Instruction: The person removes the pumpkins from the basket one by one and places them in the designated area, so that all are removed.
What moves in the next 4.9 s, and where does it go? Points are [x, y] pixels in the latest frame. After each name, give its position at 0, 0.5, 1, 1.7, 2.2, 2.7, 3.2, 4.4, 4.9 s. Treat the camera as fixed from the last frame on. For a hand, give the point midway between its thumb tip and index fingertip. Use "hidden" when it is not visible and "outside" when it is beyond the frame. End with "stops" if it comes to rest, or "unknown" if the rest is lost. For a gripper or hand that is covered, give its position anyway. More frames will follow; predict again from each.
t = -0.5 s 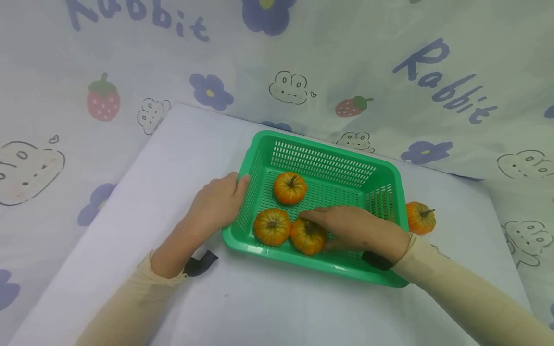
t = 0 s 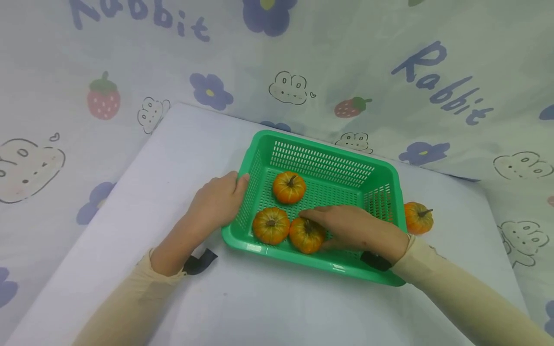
small orange pumpkin: [307, 235] [311, 232] [329, 229] [406, 229] [439, 240] [428, 246] [418, 246] stops
right hand: [306, 236] [311, 234] [329, 232] [407, 235] [441, 245] [430, 251] [420, 251] [424, 227] [348, 208]

